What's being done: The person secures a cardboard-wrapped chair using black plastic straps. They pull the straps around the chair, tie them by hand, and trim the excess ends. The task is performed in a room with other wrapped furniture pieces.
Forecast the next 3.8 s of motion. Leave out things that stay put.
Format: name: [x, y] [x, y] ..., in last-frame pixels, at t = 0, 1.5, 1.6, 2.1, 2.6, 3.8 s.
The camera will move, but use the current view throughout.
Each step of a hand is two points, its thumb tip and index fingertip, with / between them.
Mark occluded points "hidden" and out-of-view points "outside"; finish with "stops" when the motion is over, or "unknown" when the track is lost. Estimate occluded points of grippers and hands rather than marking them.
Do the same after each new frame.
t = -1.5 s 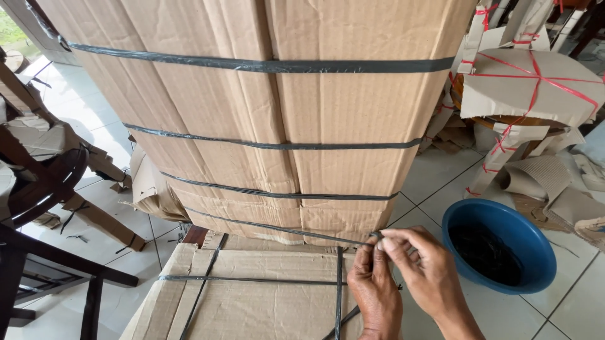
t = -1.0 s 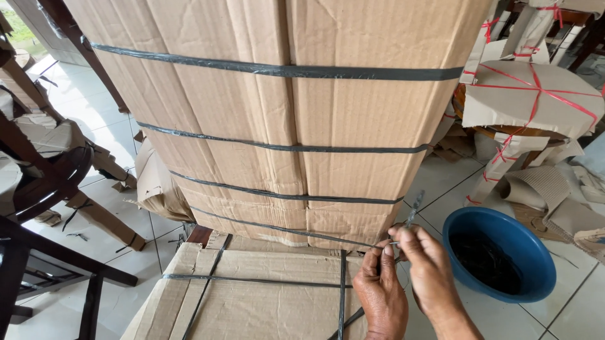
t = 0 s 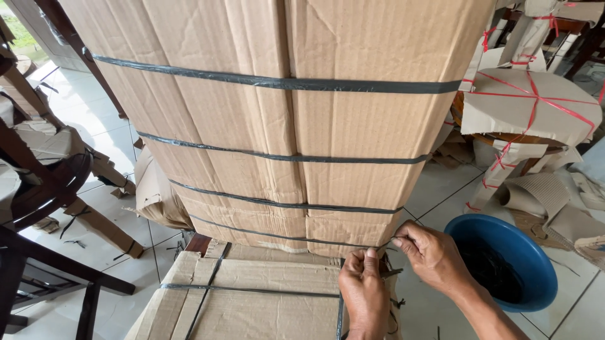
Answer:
left hand: [370, 250]/[376, 264] [370, 252]/[376, 256] [371, 259]/[376, 264] [362, 284]/[356, 269] [376, 252]/[385, 257] [375, 256]/[384, 261]
right hand: [396, 240]/[406, 248] [407, 252]/[393, 244] [406, 253]/[392, 244] [404, 253]/[390, 242] [407, 249]/[402, 250] [403, 275]/[382, 250]

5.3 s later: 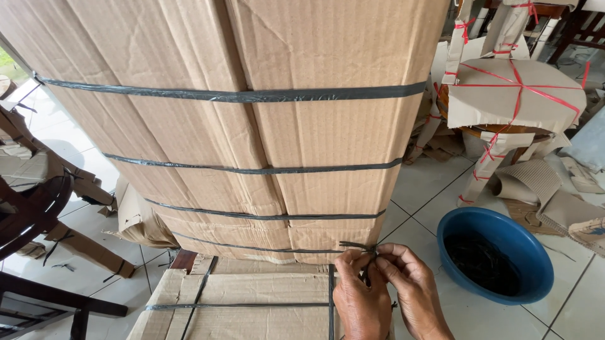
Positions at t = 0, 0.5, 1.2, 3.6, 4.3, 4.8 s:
cardboard-wrapped chair: [268, 201] [268, 201] [268, 201] [268, 201] [270, 205] [275, 213]
black plastic strap: [292, 251] [290, 252] [288, 254] [237, 320] stops
left hand: [370, 266]/[360, 255] [371, 266]/[363, 257] [375, 265]/[369, 261] [186, 288]/[176, 285] outside outside

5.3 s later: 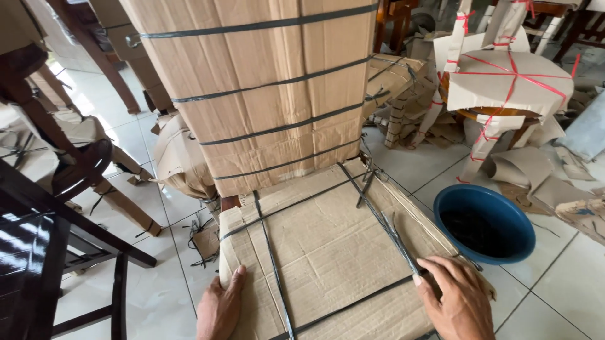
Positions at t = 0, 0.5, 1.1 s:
left hand: [242, 264]/[236, 284] [235, 276]/[228, 285] [286, 290]/[275, 252]
right hand: [419, 279]/[418, 261] [426, 277]/[420, 243] [417, 271]/[414, 247]

